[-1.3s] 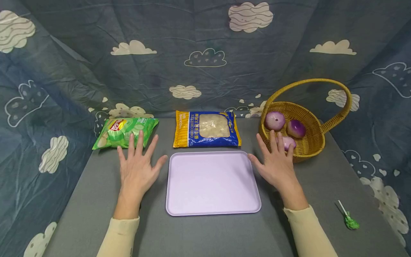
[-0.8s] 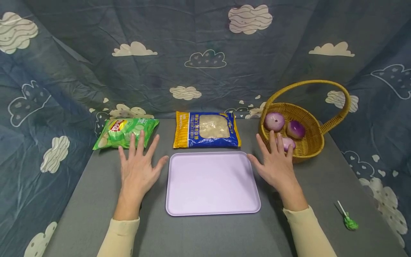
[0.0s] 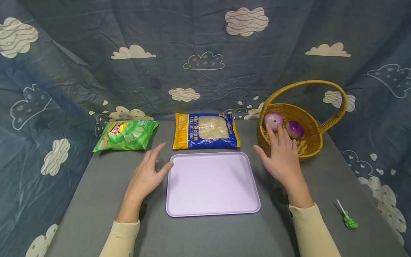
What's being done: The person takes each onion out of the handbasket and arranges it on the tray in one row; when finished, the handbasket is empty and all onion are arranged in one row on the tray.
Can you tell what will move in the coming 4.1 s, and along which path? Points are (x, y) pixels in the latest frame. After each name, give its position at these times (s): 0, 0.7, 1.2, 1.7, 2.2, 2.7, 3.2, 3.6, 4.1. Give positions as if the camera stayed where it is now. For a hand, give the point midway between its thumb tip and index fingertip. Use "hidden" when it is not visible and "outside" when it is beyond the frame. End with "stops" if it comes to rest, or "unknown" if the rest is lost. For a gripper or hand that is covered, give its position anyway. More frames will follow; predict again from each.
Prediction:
left hand: (176, 152) (180, 174) (179, 176) stops
right hand: (266, 135) (297, 121) (300, 125) (298, 130) (295, 132) (292, 135) stops

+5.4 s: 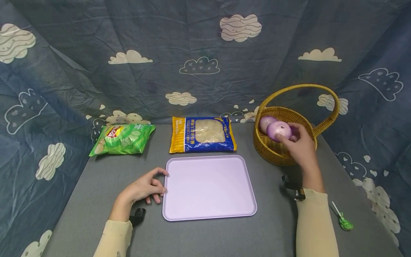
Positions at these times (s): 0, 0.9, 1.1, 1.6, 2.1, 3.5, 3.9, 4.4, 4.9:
pale purple onion: (279, 131) (206, 147) (193, 150) (182, 162) (180, 165) (176, 165) stops
right hand: (287, 129) (213, 146) (200, 148) (189, 158) (185, 160) (230, 135) (296, 111) (300, 111) (297, 120)

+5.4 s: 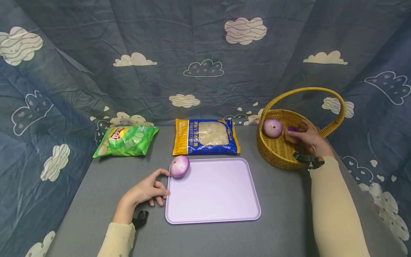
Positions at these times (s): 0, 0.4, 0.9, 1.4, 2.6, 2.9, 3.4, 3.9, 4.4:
dark purple onion: (293, 134) (294, 134) (294, 133) (294, 134) (295, 133) (295, 130) (295, 124) (260, 133) (213, 157)
right hand: (299, 125) (299, 127) (299, 129) (297, 130) (297, 129) (297, 127) (298, 121) (264, 129) (217, 154)

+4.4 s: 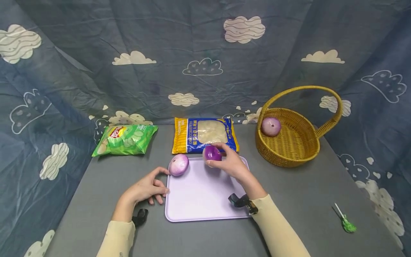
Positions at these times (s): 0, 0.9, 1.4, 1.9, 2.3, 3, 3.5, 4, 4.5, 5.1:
dark purple onion: (213, 156) (205, 163) stops
right hand: (216, 153) (207, 160) (207, 160) (207, 160) (207, 160) (261, 129) (291, 106) (283, 116) (280, 118) (280, 120)

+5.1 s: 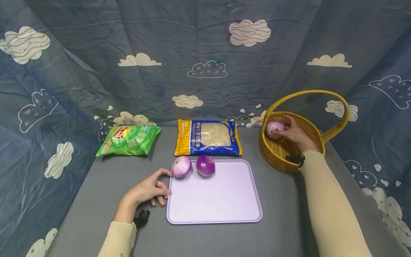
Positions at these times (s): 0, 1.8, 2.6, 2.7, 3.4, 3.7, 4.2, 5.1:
pale purple onion: (275, 131) (276, 130) (282, 125) (287, 123) (276, 131) (254, 140) (233, 157) (228, 164)
right hand: (284, 123) (281, 127) (287, 122) (292, 119) (282, 128) (259, 137) (239, 153) (233, 161)

